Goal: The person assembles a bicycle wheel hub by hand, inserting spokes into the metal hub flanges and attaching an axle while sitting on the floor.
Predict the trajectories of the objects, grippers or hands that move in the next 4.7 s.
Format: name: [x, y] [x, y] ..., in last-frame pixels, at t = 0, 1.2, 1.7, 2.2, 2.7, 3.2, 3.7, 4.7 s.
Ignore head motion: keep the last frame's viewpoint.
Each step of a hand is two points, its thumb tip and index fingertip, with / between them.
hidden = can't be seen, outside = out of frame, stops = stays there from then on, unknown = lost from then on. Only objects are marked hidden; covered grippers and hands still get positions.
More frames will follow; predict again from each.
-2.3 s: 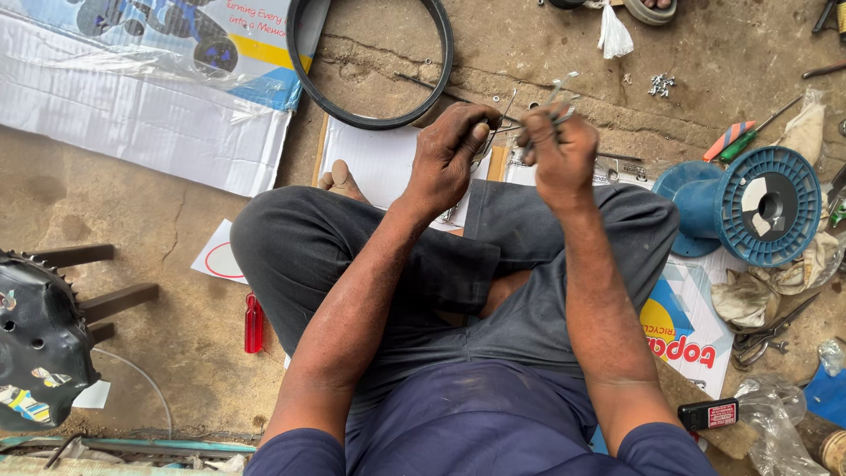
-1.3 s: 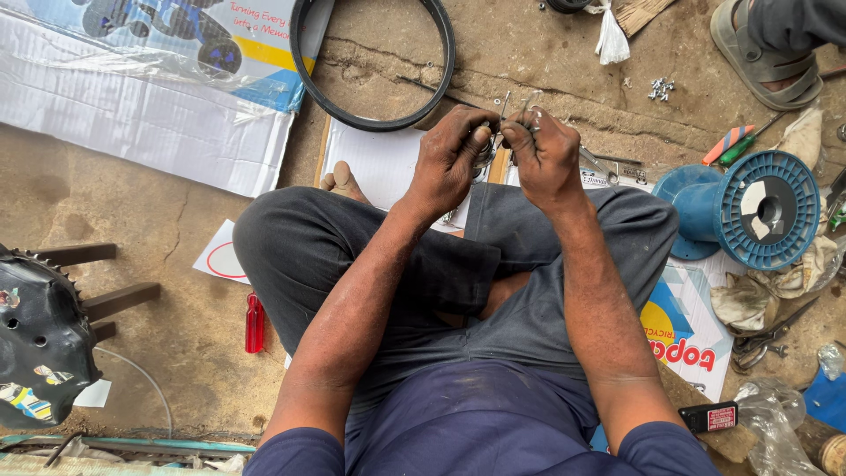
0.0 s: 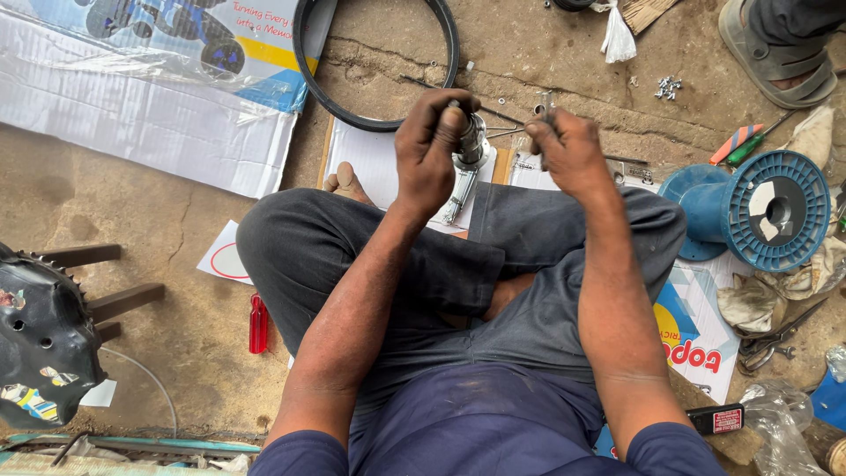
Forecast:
silver wheel hub with axle: [468, 140] [464, 132] [471, 138] [468, 142] [549, 147] [552, 180] [522, 233] [552, 279]
bunch of thin metal spokes: [542, 119] [505, 120] stops
left hand: [458, 111]/[471, 101] [468, 113]/[470, 98] [470, 117]/[474, 101] [452, 109]/[458, 92] [518, 198]/[518, 154] [499, 164]/[495, 172] [469, 222]/[431, 235] [448, 293]/[436, 313]
right hand: [530, 123]/[531, 137] [524, 86]/[516, 45] [464, 164]/[481, 96] [460, 187]/[457, 130] [554, 201]/[537, 142] [534, 219]/[559, 154] [533, 206]/[540, 114] [537, 210]/[548, 210]

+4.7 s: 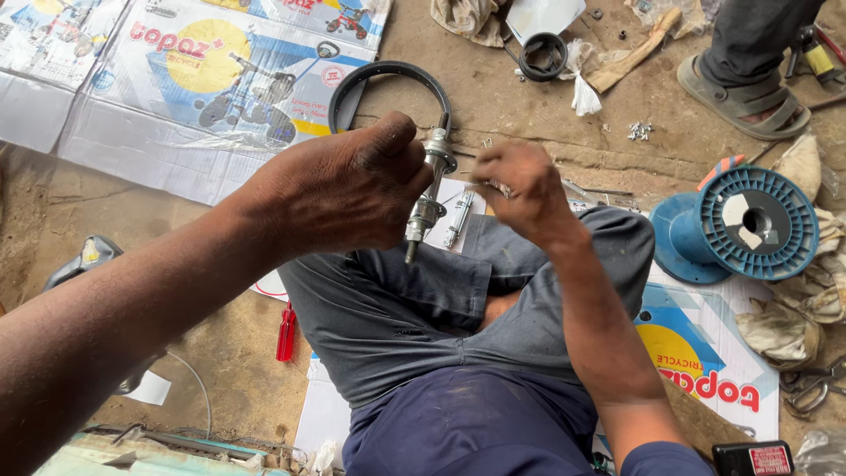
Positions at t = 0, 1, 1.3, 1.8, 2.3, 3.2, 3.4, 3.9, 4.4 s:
silver wheel hub with axle: [431, 185] [409, 194] [405, 187] [400, 178] [396, 171] [393, 170] [394, 168] [385, 158] [388, 155]
bunch of thin metal spokes: [483, 161] [483, 161] [483, 161] [483, 161] [483, 161] [504, 164] [511, 155] [498, 149] [454, 143]
left hand: [358, 196]/[343, 200] [415, 185]/[433, 161] [401, 228]/[402, 196] [409, 196]/[405, 180] [364, 119]/[379, 138] [341, 119]/[373, 139] [342, 119]/[372, 139] [315, 127]/[360, 138] [317, 128]/[359, 136]
right hand: [467, 185]/[473, 181] [413, 191]/[411, 162] [385, 227]/[384, 211] [384, 200]/[392, 180] [493, 182]/[497, 176] [503, 175]/[501, 168] [505, 167]/[509, 164] [471, 159]/[474, 148] [434, 154]/[421, 141]

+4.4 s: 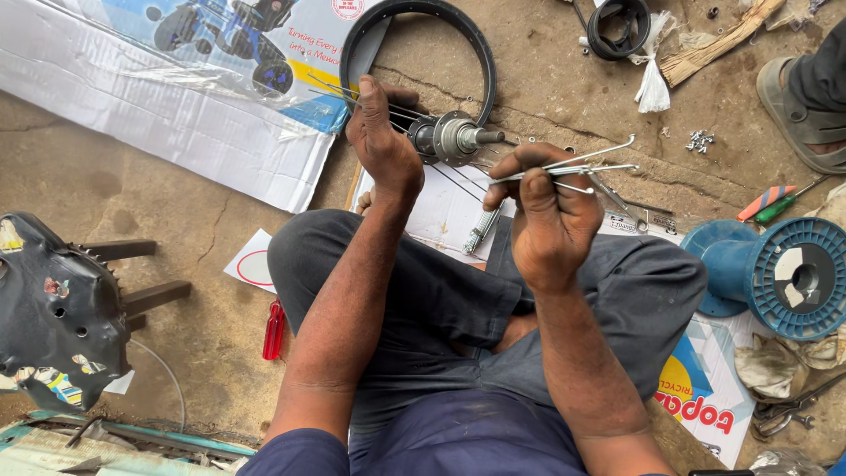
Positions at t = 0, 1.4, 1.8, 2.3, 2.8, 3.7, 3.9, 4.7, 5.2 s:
bunch of thin metal spokes: [566, 168] [509, 145] [548, 165] [554, 176] [542, 164] [491, 146] [552, 163] [526, 139] [527, 170]
left hand: [360, 88]/[409, 103] [385, 88]/[430, 109] [376, 85]/[424, 106] [369, 88]/[416, 106] [374, 91]/[417, 106] [372, 81]/[419, 100] [380, 78]/[422, 104] [387, 85]/[431, 111] [385, 84]/[428, 110]
right hand: [540, 180]/[521, 155] [530, 123]/[521, 113] [563, 151]/[561, 132] [567, 157]/[550, 145] [548, 145]/[538, 142] [503, 152]/[525, 154] [589, 139]/[563, 136] [537, 124]/[530, 111] [552, 149]/[537, 136]

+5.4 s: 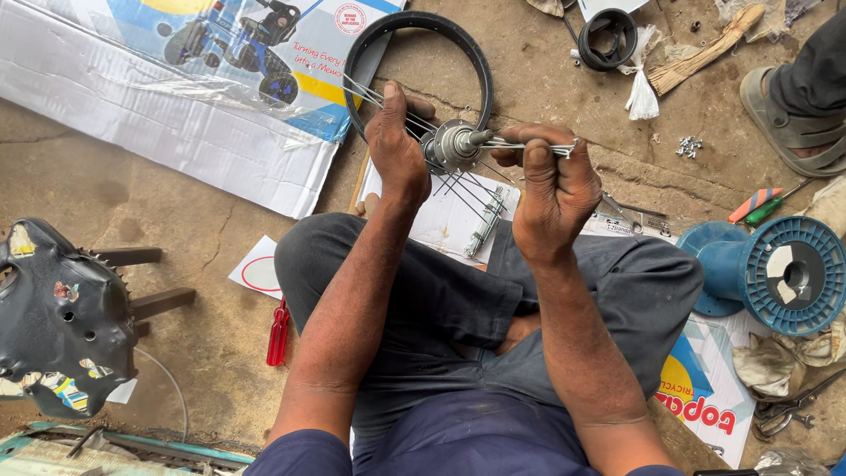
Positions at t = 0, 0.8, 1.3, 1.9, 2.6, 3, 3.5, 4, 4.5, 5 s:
silver wheel hub with axle: [451, 145] [454, 169] [459, 172] [470, 180] [475, 175] [474, 177] [470, 166] [475, 165] [476, 167] [473, 181]
bunch of thin metal spokes: [531, 147] [545, 176] [517, 179] [542, 182] [547, 184] [524, 170] [568, 192] [519, 188] hidden hidden
left hand: [386, 90]/[427, 114] [398, 95]/[437, 121] [406, 96]/[441, 129] [412, 104]/[450, 131] [416, 105]/[449, 128] [423, 102]/[453, 132] [409, 103]/[444, 129] [409, 104]/[441, 129] [410, 106]/[443, 131] [463, 136]/[451, 147]
right hand: [537, 149]/[523, 137] [545, 183]/[533, 165] [503, 177]/[502, 159] [527, 178]/[532, 171] [541, 186]/[544, 181] [525, 167]/[514, 166] [564, 192]/[608, 163] [525, 192]/[556, 172] [463, 191]/[460, 179] [532, 183]/[533, 176]

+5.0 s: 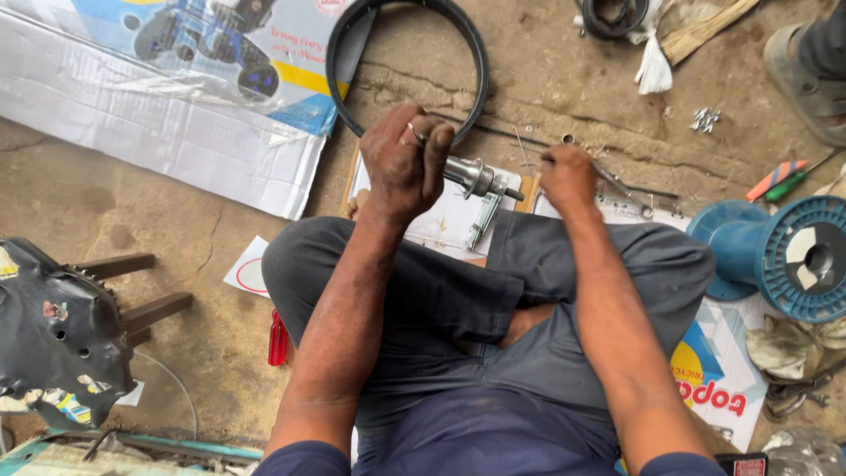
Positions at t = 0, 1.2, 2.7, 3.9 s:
silver wheel hub with axle: [465, 175] [458, 166] [446, 152] [462, 166]
bunch of thin metal spokes: hidden [536, 163] hidden [593, 178]
left hand: [451, 125]/[440, 135] [388, 98]/[424, 119] [381, 80]/[420, 115] [404, 93]/[433, 120]
right hand: [539, 155]/[540, 148] [567, 178]/[577, 149] [561, 141]/[555, 129] [612, 193]/[592, 176]

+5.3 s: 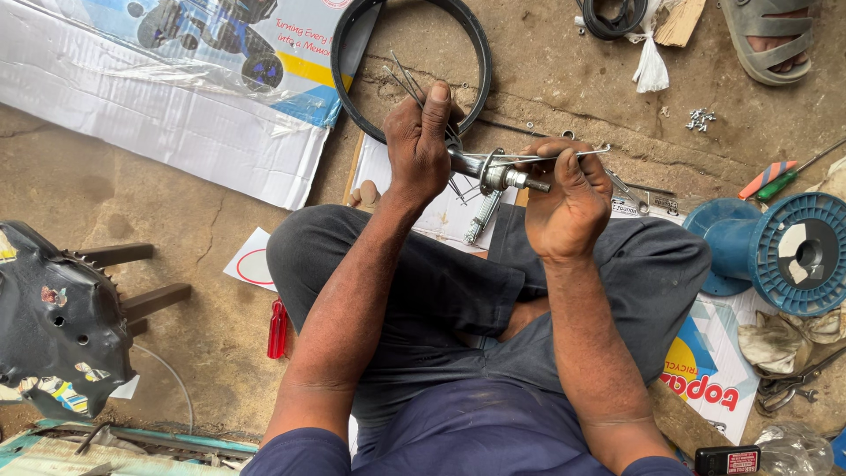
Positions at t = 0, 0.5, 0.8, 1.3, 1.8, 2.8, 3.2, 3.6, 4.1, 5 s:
silver wheel hub with axle: [481, 168] [481, 167] [481, 169] [478, 158] [474, 160] [479, 144] [558, 133] [586, 200] [622, 211] [594, 226]
bunch of thin metal spokes: [553, 156] [550, 164] [541, 189] hidden hidden hidden hidden hidden hidden hidden
left hand: [438, 89]/[457, 120] [441, 89]/[458, 118] [434, 92]/[459, 124] [417, 90]/[455, 115] [415, 85]/[456, 110] [414, 75]/[452, 78] [434, 76]/[443, 71] [552, 226]/[580, 150] [561, 209]/[598, 192] [569, 219]/[577, 196]
right hand: [572, 155]/[550, 156] [557, 167]/[543, 161] [520, 192]/[513, 170] [522, 180]/[529, 142] [447, 206]/[485, 127] [477, 180]/[488, 166] [571, 178]/[594, 143] [626, 231]/[642, 195] [639, 246]/[650, 216] [625, 250]/[621, 203]

